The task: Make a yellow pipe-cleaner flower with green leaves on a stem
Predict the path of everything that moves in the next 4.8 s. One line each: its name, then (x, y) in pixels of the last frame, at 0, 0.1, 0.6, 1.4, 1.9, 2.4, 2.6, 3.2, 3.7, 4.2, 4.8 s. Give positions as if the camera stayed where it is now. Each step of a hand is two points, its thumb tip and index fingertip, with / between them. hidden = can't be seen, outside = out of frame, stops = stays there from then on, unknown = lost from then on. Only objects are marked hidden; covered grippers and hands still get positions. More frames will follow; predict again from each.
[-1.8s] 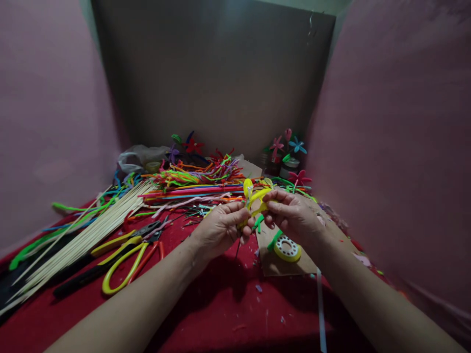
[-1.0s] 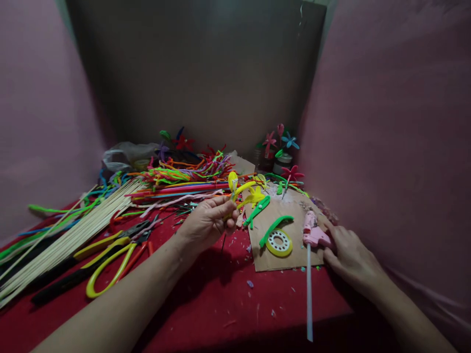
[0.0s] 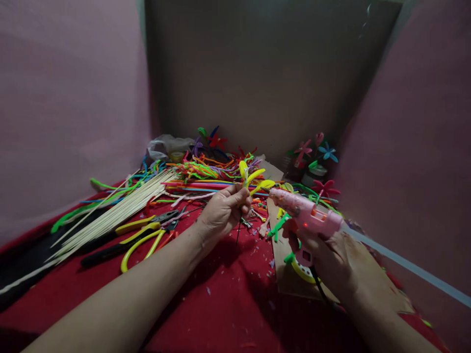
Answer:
yellow pipe-cleaner flower on stem: (247, 179) (248, 181) (251, 182) (252, 183) (252, 183) (247, 178) (250, 181) (260, 186) (267, 191) (269, 193) (275, 197)
pink hot glue gun: (309, 219) (309, 220) (310, 221) (309, 223) (308, 223) (306, 225) (319, 228) (354, 260) (369, 273) stops
yellow pipe-cleaner petal: (266, 184) (267, 186) (269, 188) (269, 190) (268, 190) (264, 184) (267, 186) (279, 193) (290, 200) stops
left hand: (251, 191)/(245, 194) (252, 191)/(246, 196) (255, 194)/(250, 198) (255, 194)/(251, 199) (255, 194)/(251, 199) (251, 190)/(246, 194) (252, 192)/(247, 195) (264, 201)/(257, 202) (272, 207)/(267, 209) (274, 210)/(274, 212) (277, 216)/(273, 221)
right hand: (297, 228)/(287, 218) (297, 227)/(290, 222) (298, 232)/(293, 231) (299, 233)/(295, 241) (297, 232)/(287, 230) (295, 239)/(285, 226) (315, 247)/(307, 232) (367, 265)/(354, 254) (275, 213)/(271, 211) (279, 212)/(278, 210) (278, 213)/(273, 215)

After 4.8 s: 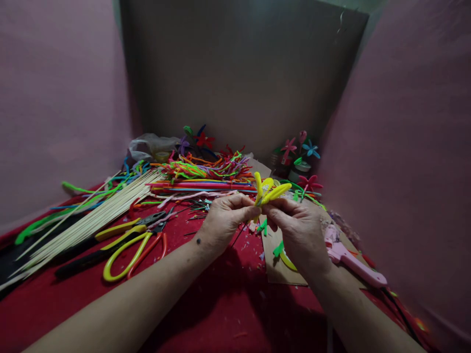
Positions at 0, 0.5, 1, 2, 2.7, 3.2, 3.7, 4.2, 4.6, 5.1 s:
yellow pipe-cleaner flower on stem: (261, 192) (262, 194) (263, 195) (264, 196) (265, 197) (251, 183) (250, 184) (249, 184) (246, 181) (257, 189)
yellow pipe-cleaner petal: (277, 192) (277, 193) (276, 191) (279, 194) (280, 193) (264, 177) (262, 181) (261, 180) (256, 175) (269, 185)
yellow pipe-cleaner petal: (274, 197) (274, 197) (274, 197) (274, 197) (274, 197) (274, 197) (270, 193) (276, 186) (280, 187) (278, 195)
left hand: (263, 209)/(260, 215) (266, 211)/(261, 219) (266, 213)/(264, 219) (266, 219)/(262, 217) (266, 222)/(266, 220) (257, 201)/(250, 202) (254, 200)/(248, 203) (254, 199)/(248, 204) (251, 196)/(248, 198) (262, 206)/(264, 203)
right hand: (264, 207)/(260, 209) (264, 208)/(262, 210) (262, 210)/(262, 206) (265, 216)/(269, 210) (267, 217)/(268, 213) (296, 190)/(293, 185) (266, 199)/(267, 196) (274, 184)/(274, 184) (276, 197)/(280, 196) (266, 211)/(268, 204)

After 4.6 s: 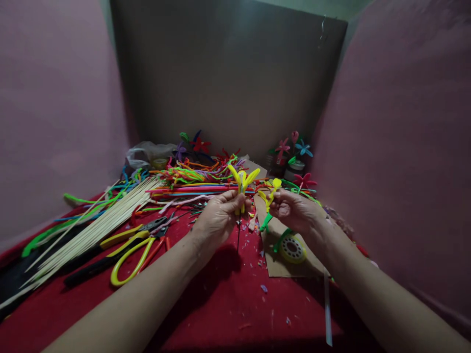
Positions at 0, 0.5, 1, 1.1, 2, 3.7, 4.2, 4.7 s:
yellow pipe-cleaner flower on stem: (242, 182) (253, 190) (252, 188) (251, 188) (242, 183) (233, 180) stops
pink hot glue gun: (337, 243) (337, 243) (337, 243) (337, 243) (342, 199) hidden hidden hidden
yellow pipe-cleaner petal: (252, 176) (264, 185) (262, 183) (262, 183) (252, 176) (241, 173) stops
yellow pipe-cleaner petal: (275, 186) (275, 193) (274, 202) (274, 201) (266, 191) (252, 187) stops
left hand: (248, 196)/(246, 198) (259, 205)/(260, 202) (257, 205)/(256, 203) (256, 204)/(255, 203) (245, 197)/(245, 193) (236, 192)/(235, 191) stops
right hand: (272, 196)/(276, 195) (263, 209)/(265, 203) (268, 224)/(268, 217) (277, 229)/(274, 222) (330, 214)/(324, 207) unknown

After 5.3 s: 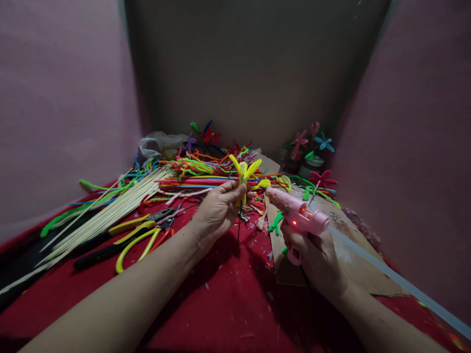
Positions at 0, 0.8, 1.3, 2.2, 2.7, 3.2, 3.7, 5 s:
yellow pipe-cleaner flower on stem: (244, 174) (244, 173) (243, 173) (247, 177) (255, 178) (258, 181) (271, 189) (273, 193)
pink hot glue gun: (299, 215) (298, 215) (302, 216) (346, 237) (369, 249) stops
yellow pipe-cleaner petal: (253, 167) (253, 166) (253, 167) (258, 170) (266, 170) (270, 176) hidden hidden
yellow pipe-cleaner petal: (263, 183) (264, 183) (264, 184) (270, 186) (283, 190) (304, 180) (289, 187) (289, 196)
left hand: (245, 188)/(246, 186) (247, 187)/(245, 186) (246, 188)/(246, 185) (251, 190)/(249, 186) (257, 194)/(258, 192) (266, 200)/(264, 198) (270, 207)/(266, 207) (273, 223)/(269, 216)
right hand: (282, 224)/(278, 207) (284, 228)/(281, 227) (288, 233)/(280, 219) (359, 247)/(348, 233) (277, 207)/(273, 205) (285, 196)/(285, 198) (271, 204)/(272, 202) (272, 215)/(276, 211)

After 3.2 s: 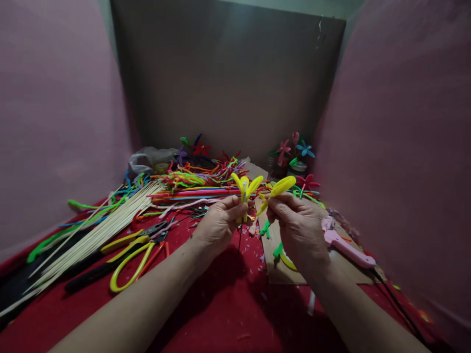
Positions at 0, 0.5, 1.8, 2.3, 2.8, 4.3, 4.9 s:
yellow pipe-cleaner flower on stem: (245, 190) (256, 196) (258, 200) (259, 202) (241, 184) (254, 197) (251, 193)
pink hot glue gun: (339, 242) (339, 242) (339, 242) (339, 242) (339, 242) (339, 242) (331, 235)
yellow pipe-cleaner petal: (283, 186) (271, 193) (272, 202) (274, 202) (254, 180) (267, 193) (264, 188)
yellow pipe-cleaner petal: (265, 203) (265, 203) (265, 203) (265, 203) (265, 203) (276, 208) (266, 197)
left hand: (252, 207)/(251, 204) (257, 212)/(253, 213) (260, 227)/(256, 221) (262, 229)/(262, 225) (247, 205)/(242, 205) (259, 213)/(257, 217) (257, 209)/(253, 210)
right hand: (268, 202)/(268, 203) (257, 209)/(257, 208) (258, 220)/(262, 215) (260, 220)/(262, 218) (283, 194)/(280, 188) (274, 215)/(275, 205) (342, 252)/(337, 231)

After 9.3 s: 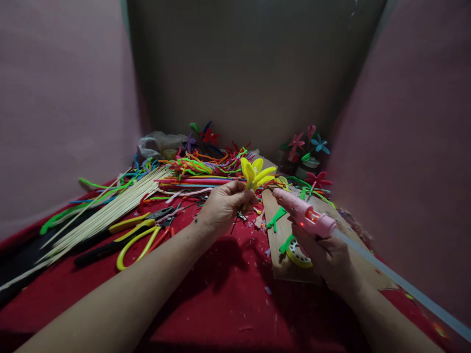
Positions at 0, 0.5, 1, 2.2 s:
yellow pipe-cleaner flower on stem: (253, 176) (254, 172) (261, 176) (269, 189)
pink hot glue gun: (305, 215) (341, 225) (343, 229) (367, 240)
yellow pipe-cleaner petal: (266, 172) (266, 168) (273, 173) (283, 184)
yellow pipe-cleaner petal: (265, 180) (270, 177) (278, 182) (289, 192)
left hand: (258, 192)/(253, 194) (257, 190)/(251, 189) (264, 196)/(258, 195) (274, 211)/(263, 209)
right hand: (294, 227)/(285, 199) (345, 234)/(335, 218) (348, 233)/(339, 225) (272, 205)/(267, 205)

